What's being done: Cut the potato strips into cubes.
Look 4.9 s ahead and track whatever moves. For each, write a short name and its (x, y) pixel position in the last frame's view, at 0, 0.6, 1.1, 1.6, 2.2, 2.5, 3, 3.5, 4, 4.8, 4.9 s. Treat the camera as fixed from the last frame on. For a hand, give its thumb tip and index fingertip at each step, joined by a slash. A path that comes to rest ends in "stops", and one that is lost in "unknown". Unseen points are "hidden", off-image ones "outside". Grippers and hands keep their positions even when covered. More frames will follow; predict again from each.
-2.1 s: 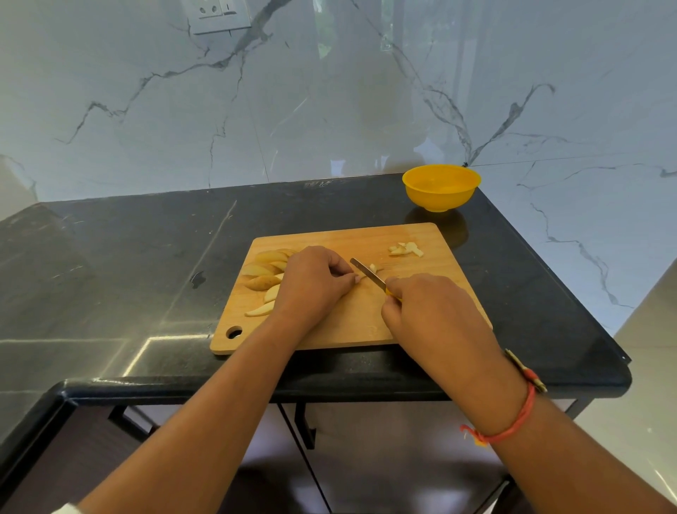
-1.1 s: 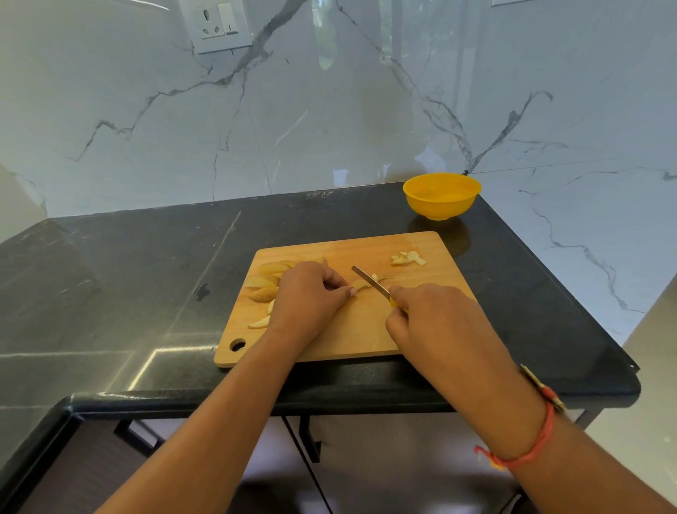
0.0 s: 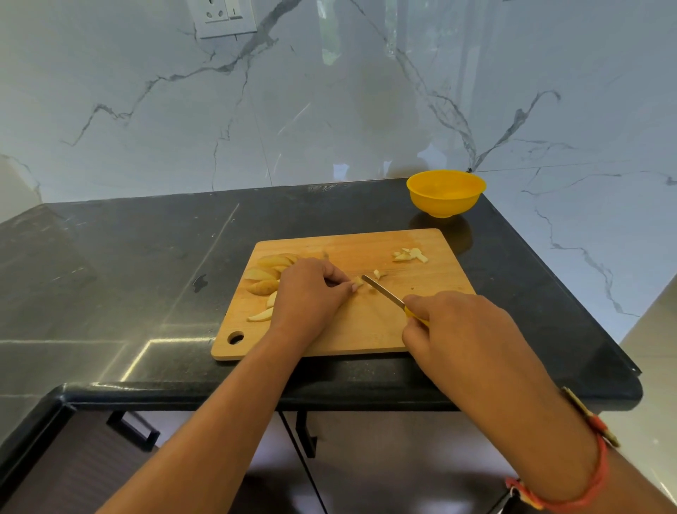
small knife with yellow handle: (403, 306) (375, 295) (398, 316) (411, 308) (426, 274) (436, 264) (419, 262) (367, 275) (367, 276) (370, 274) (373, 272)
short potato strip: (357, 283) (355, 286) (356, 286) (355, 288) (373, 278) (388, 262) hidden hidden hidden hidden hidden
pale potato strip: hidden hidden hidden hidden hidden hidden hidden hidden hidden (300, 272) (307, 256)
left hand: (357, 279)/(352, 277) (353, 279)/(352, 279) (353, 279)/(351, 280) (354, 281)/(351, 273) (388, 280)/(369, 257) (403, 266)/(388, 248) (380, 257)/(365, 240) (296, 278)/(292, 267) (307, 284)/(308, 274) (306, 270)/(312, 261) (316, 258)/(319, 245)
right hand: (400, 302)/(387, 292) (373, 294)/(366, 289) (401, 321)/(388, 314) (413, 302)/(398, 292) (431, 272)/(425, 278) (440, 262)/(433, 269) (415, 262)/(408, 256) (366, 274)/(365, 258) (365, 276)/(367, 259) (369, 272)/(368, 263) (373, 270)/(371, 262)

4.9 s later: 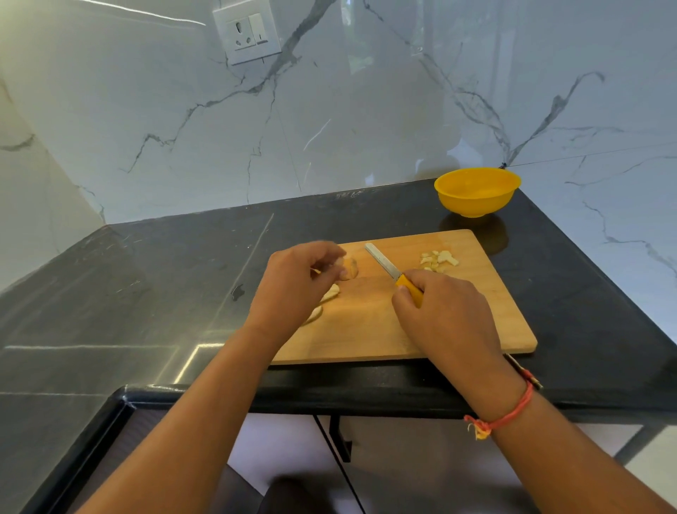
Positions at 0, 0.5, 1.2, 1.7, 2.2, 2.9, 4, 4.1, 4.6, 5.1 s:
small knife with yellow handle: (400, 278) (426, 287) (421, 298) (422, 302) (434, 295) (424, 310) (433, 313) (434, 309) (401, 306) (420, 308)
pale potato strip: (334, 264) (392, 279) (390, 283) (392, 282) (386, 283) (383, 285) (380, 289) (379, 289) (375, 291) (372, 294)
left hand: (343, 266)/(345, 252) (390, 277)/(379, 271) (388, 275)/(388, 271) (388, 276)/(388, 274) (387, 281)/(381, 268) (381, 278)/(379, 283) (378, 284)/(377, 282) (377, 285)/(373, 281) (373, 285)/(373, 289) (371, 290)/(368, 289)
right hand: (399, 275)/(397, 268) (425, 283)/(422, 258) (420, 295)/(414, 277) (429, 309)/(419, 299) (437, 294)/(424, 270) (427, 307)/(416, 301) (437, 313)/(423, 297) (432, 307)/(418, 283) (401, 302)/(391, 291) (420, 309)/(406, 285)

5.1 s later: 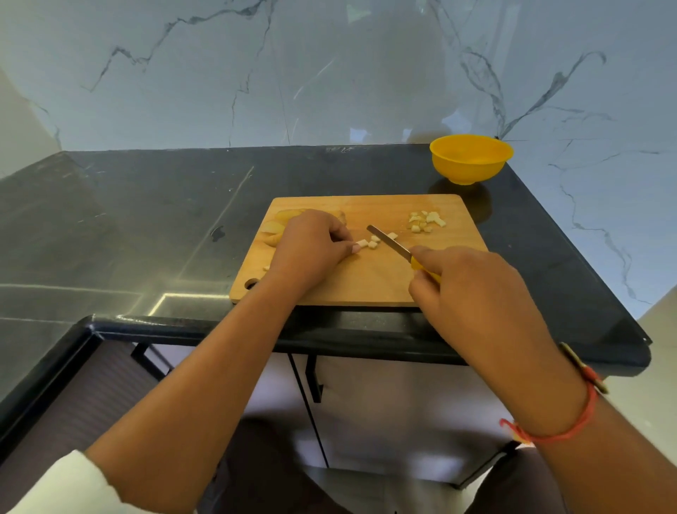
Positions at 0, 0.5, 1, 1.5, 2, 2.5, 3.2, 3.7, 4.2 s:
small knife with yellow handle: (410, 258) (390, 262) (392, 265) (404, 275) (428, 237) (448, 226) (390, 231) (389, 237) (390, 236)
pale potato strip: (360, 245) (361, 245) (363, 246) (365, 246) (369, 242) (404, 225) hidden hidden hidden
potato strip with skin edge: (294, 249) (294, 249) (294, 249) (294, 249) (294, 249) (294, 249) (294, 249) (303, 246) (312, 244)
left hand: (359, 241)/(356, 240) (356, 240)/(356, 242) (360, 240)/(361, 236) (363, 239)/(359, 243) (380, 242)/(369, 223) (414, 223)/(406, 213) (320, 217)/(330, 214) (300, 258)/(297, 245) (310, 245)/(305, 244)
right hand: (411, 257)/(398, 235) (393, 258)/(381, 246) (392, 261)/(382, 249) (408, 271)/(394, 266) (434, 233)/(426, 209) (453, 226)/(454, 205) (394, 234)/(394, 210) (391, 241)/(393, 219) (392, 241)/(394, 219)

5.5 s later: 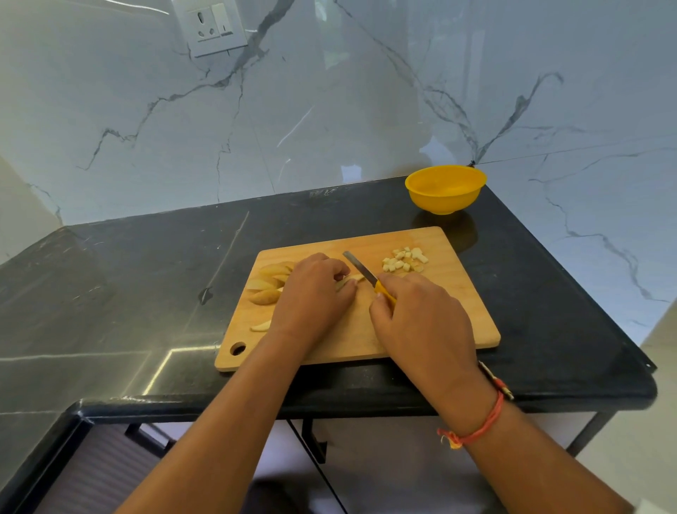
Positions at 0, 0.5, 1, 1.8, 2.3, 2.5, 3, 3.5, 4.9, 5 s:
small knife with yellow handle: (377, 284) (372, 288) (374, 295) (373, 288) (367, 287) (370, 291) (392, 294) (367, 291) (367, 299) (371, 303)
potato strip with skin edge: (350, 280) (341, 278) (328, 280) (317, 280) (317, 282) (320, 285) (321, 285) (314, 289) stops
left hand: (354, 273)/(349, 265) (348, 270)/(346, 268) (348, 269)/(347, 271) (351, 276)/(338, 255) (351, 276)/(338, 263) (351, 277)/(338, 262) (351, 278)/(337, 257) (347, 280)/(333, 258) (341, 279)/(335, 266) (343, 280)/(336, 265)
right hand: (373, 283)/(373, 261) (367, 289)/(364, 260) (381, 301)/(369, 282) (366, 288)/(361, 260) (359, 285)/(355, 260) (365, 291)/(357, 267) (394, 305)/(384, 277) (362, 292)/(354, 265) (363, 298)/(352, 279) (368, 299)/(354, 276)

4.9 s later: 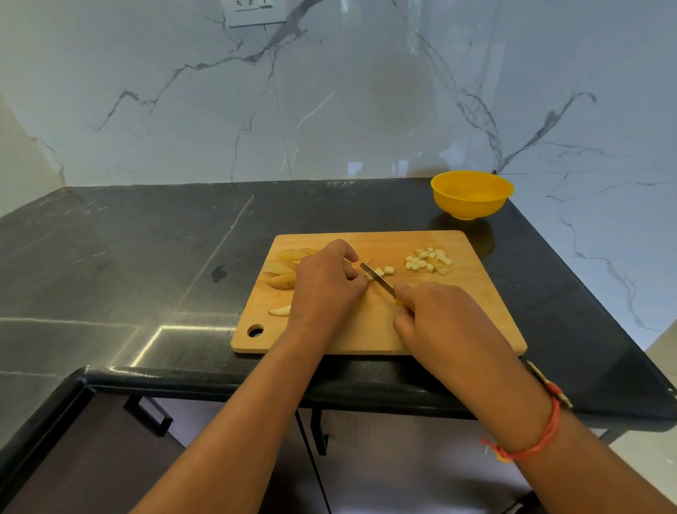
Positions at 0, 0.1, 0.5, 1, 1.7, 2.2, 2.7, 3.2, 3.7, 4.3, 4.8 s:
small knife with yellow handle: (395, 295) (399, 299) (417, 299) (388, 293) (435, 268) (444, 265) (444, 266) (435, 268) (409, 276) (411, 277) (414, 282)
potato strip with skin edge: (368, 277) (369, 275) (367, 275) (368, 278) (369, 275) (398, 263) (401, 260) hidden hidden hidden hidden
long curved potato strip: (280, 312) (280, 312) (280, 312) (280, 312) (280, 312) (280, 312) (280, 312) (291, 309) (303, 306) (375, 280) (378, 279)
left hand: (365, 272)/(361, 258) (367, 273)/(362, 257) (365, 272)/(360, 256) (361, 273)/(358, 260) (380, 276)/(363, 250) (402, 261)/(391, 250) (402, 256)/(392, 246) (374, 259)/(371, 248) (304, 308)/(297, 304) (375, 282)/(372, 276) (378, 272)/(376, 265)
right hand: (393, 293)/(380, 272) (398, 295)/(383, 270) (415, 301)/(400, 273) (386, 292)/(374, 265) (438, 271)/(429, 243) (447, 267)/(445, 242) (445, 268)/(446, 241) (432, 273)/(431, 245) (413, 280)/(411, 255) stops

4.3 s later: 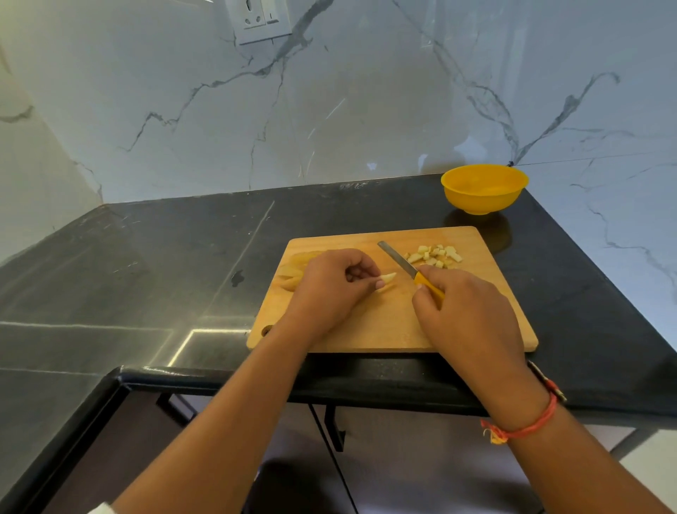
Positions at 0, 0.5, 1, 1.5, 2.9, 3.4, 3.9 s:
small knife with yellow handle: (417, 276) (419, 280) (415, 293) (426, 301) (422, 299) (395, 288) (416, 309)
left hand: (382, 282)/(379, 275) (386, 272)/(384, 265) (387, 269)/(387, 265) (386, 269)/(385, 267) (379, 269)/(375, 258) (370, 273)/(373, 262) (371, 271)/(371, 258)
right hand: (418, 278)/(420, 252) (417, 281)/(416, 253) (410, 290)/(404, 261) (434, 307)/(418, 272) (424, 305)/(411, 265) (391, 284)/(383, 259) (417, 310)/(402, 275)

